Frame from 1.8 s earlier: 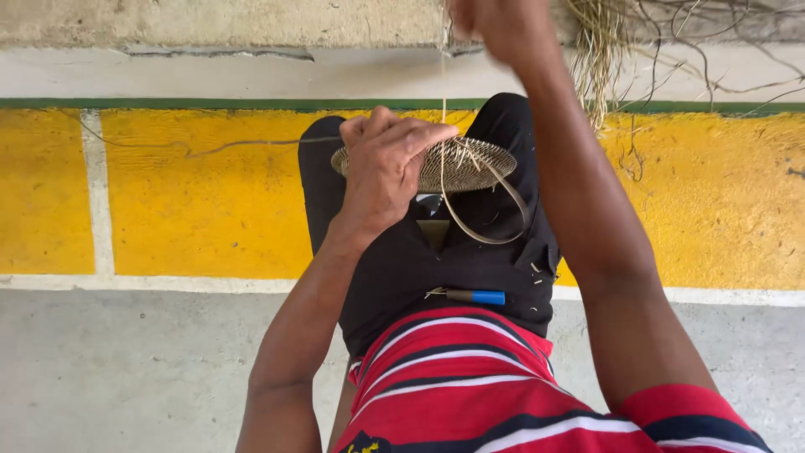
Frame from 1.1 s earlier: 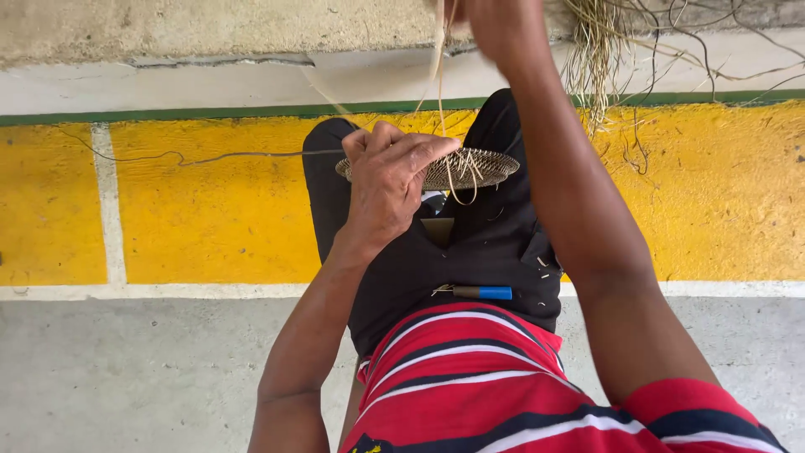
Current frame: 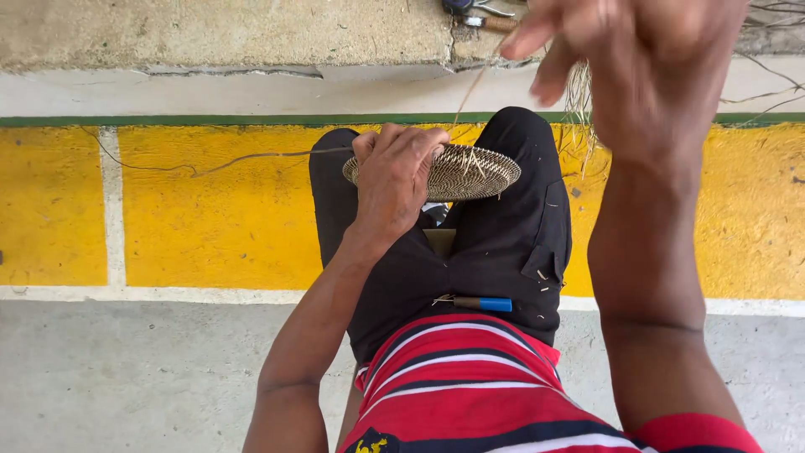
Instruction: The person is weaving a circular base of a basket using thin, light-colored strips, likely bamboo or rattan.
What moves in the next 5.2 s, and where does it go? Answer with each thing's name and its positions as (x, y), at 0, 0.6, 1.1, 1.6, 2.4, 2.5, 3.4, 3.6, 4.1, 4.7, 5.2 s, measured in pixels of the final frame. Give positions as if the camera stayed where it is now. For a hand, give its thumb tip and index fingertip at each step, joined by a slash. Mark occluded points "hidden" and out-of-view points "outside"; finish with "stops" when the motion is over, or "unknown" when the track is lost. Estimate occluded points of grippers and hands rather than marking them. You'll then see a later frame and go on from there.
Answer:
thin light weaving strip: (472, 88) (477, 273) (451, 149) (514, 139) (583, 140) (583, 140) (594, 161) (594, 158) (596, 167) (473, 94) (428, 117)
left hand: (440, 151)/(444, 134) (443, 149)/(442, 144) (435, 142)/(443, 141) (430, 130)/(435, 135) (422, 147)/(437, 117) (425, 148)/(438, 120) (430, 134)/(437, 117) (424, 140)/(437, 118) (430, 138)/(442, 117) (431, 142)/(444, 116) (432, 163)/(446, 132)
right hand: outside/(548, 38) (456, 170)/(451, 170) (472, 154)/(465, 161) (687, 186)/(678, 177) (473, 173)/(481, 167) (472, 170)/(479, 165) (465, 156)/(465, 163) (461, 144)/(463, 149) (464, 139)/(465, 139) (455, 145)/(454, 139) (458, 172)/(457, 158)

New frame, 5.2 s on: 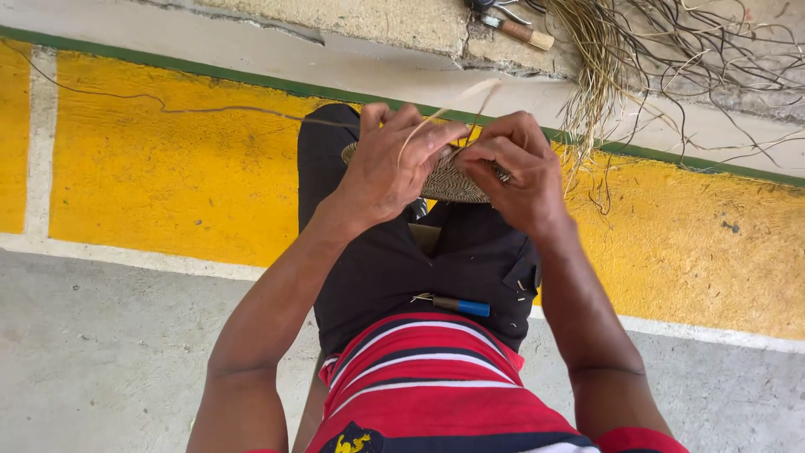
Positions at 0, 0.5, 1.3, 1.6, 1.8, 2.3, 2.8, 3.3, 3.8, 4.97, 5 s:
round woven basket base: (433, 174) (432, 176) (435, 176) (437, 170) (438, 166) (444, 197) (429, 208) (428, 202) (419, 196) (439, 182) (439, 180)
thin light weaving strip: (447, 108) (464, 245) (502, 269) (478, 251) (459, 236) (514, 269) (492, 289) (501, 291) (491, 272) (486, 175) (488, 174)
left hand: (441, 156)/(464, 126) (441, 165)/(439, 144) (443, 171)/(443, 159) (444, 161)/(443, 154) (443, 155)/(443, 148) (425, 196)/(421, 178) (401, 237)/(404, 218) (409, 234)/(383, 225) (381, 201)/(369, 196) (444, 153)/(454, 128) (445, 151)/(457, 127)
right hand: (465, 170)/(469, 155) (458, 155)/(446, 148) (459, 113)/(458, 133) unknown

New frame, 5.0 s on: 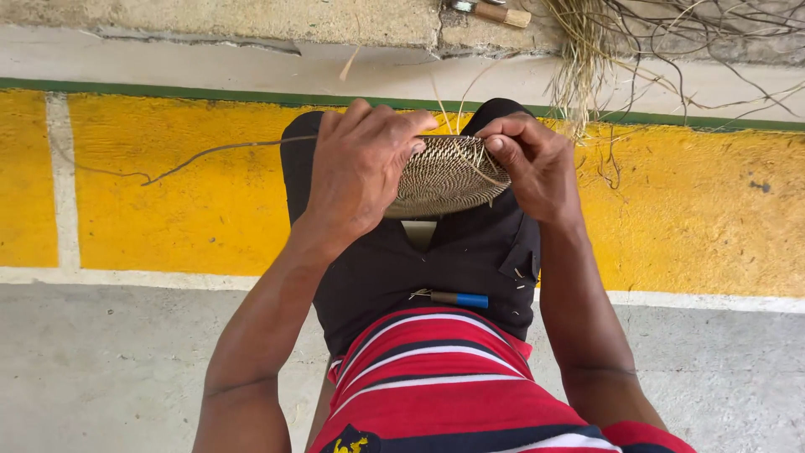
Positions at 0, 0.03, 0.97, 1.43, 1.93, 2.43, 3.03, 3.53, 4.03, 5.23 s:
round woven basket base: (425, 176) (425, 175) (423, 178) (428, 174) (426, 174) (431, 175) (430, 167) (431, 167) (416, 167) (413, 165)
thin light weaving strip: (473, 164) (475, 162) (486, 280) (501, 259) (483, 243) (453, 183) (413, 83) (472, 235) (413, 277) (467, 137)
left hand: (423, 147)/(429, 120) (424, 144)/(432, 119) (437, 164)/(457, 141) (428, 168)/(457, 149) (434, 158)/(460, 141) (437, 156)/(464, 142) (441, 147)/(461, 136) (435, 121)/(438, 113) (428, 115)/(434, 113) (417, 116)/(423, 114)
right hand: (489, 138)/(484, 136) (489, 136)/(484, 135) (469, 152)/(466, 140) (446, 101)/(449, 111) (452, 102)/(444, 94) (454, 67)/(443, 69) outside (568, 35)/(537, 44) (502, 163)/(485, 161) (505, 158)/(514, 150)

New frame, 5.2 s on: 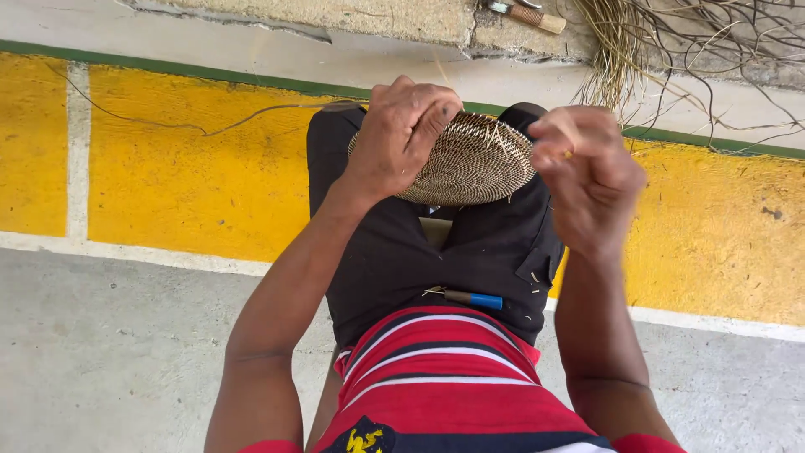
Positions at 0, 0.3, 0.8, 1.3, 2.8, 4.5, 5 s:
round woven basket base: (443, 159) (445, 158) (440, 165) (439, 180) (441, 174) (458, 164) (461, 166)
thin light weaving strip: (503, 133) (527, 87) (480, 117) (495, 127) (489, 291) (471, 79) (464, 95)
left hand: (452, 110)/(457, 110) (449, 120)/(452, 109) (454, 135)/(446, 122) (454, 166)/(446, 152) (459, 158)/(458, 145) (453, 161)/(480, 145) (461, 156)/(483, 144)
right hand: (539, 157)/(550, 148) (487, 137)/(498, 136) (468, 145)/(479, 139) (474, 173)/(479, 160) (465, 123)/(469, 117) outside/(477, 17) outside

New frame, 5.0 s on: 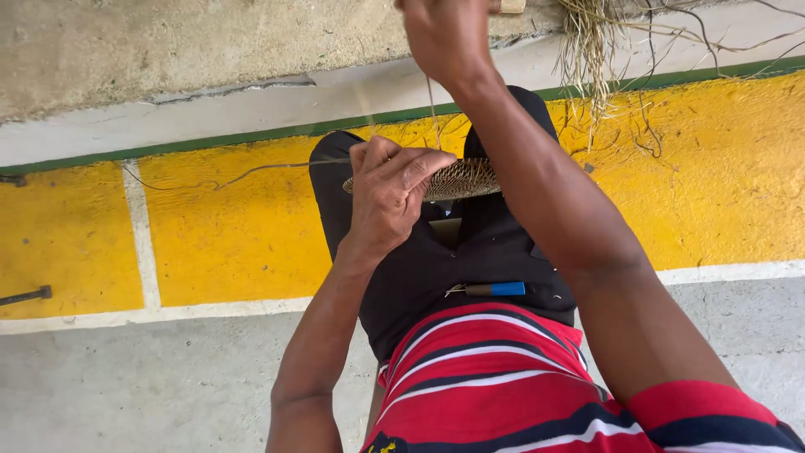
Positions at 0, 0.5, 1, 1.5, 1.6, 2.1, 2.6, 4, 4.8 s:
round woven basket base: (436, 180) (428, 179) (425, 184) (426, 178) (420, 183) (416, 175) (410, 177) (425, 200) (420, 209)
thin light weaving strip: (433, 111) (435, 197) (437, 291) (613, 315) (569, 296) (452, 157) (493, 109) (474, 315) (468, 284)
left hand: (436, 170)/(451, 156) (426, 153)/(418, 138) (428, 159)/(428, 138) (403, 142)/(416, 130) (410, 157)/(420, 139) (400, 139)/(412, 137) (417, 152)/(410, 136) (427, 199)/(418, 191) (437, 229)/(395, 222)

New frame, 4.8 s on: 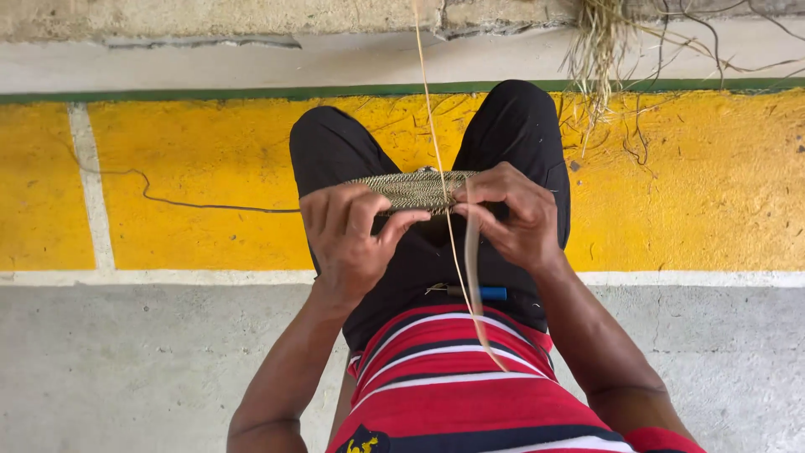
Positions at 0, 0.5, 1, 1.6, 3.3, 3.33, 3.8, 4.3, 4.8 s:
round woven basket base: (415, 193) (413, 198) (423, 180) (414, 176) (422, 171) (421, 171) (423, 167) stops
thin light weaving strip: (459, 277) (481, 307) (498, 215) (469, 289) hidden hidden (442, 72) (491, 123) (553, 188)
left hand: (431, 215)/(388, 205) (432, 214)/(383, 219) (448, 172)/(401, 171) (445, 170)/(443, 151) (439, 159)/(465, 144) (438, 157)/(463, 142) (436, 157)/(462, 142) (431, 140)/(436, 117) (430, 130)/(427, 114)
right hand: (455, 206)/(467, 194) (467, 207)/(475, 192) (468, 173)/(473, 162) (464, 112)/(463, 109) unknown

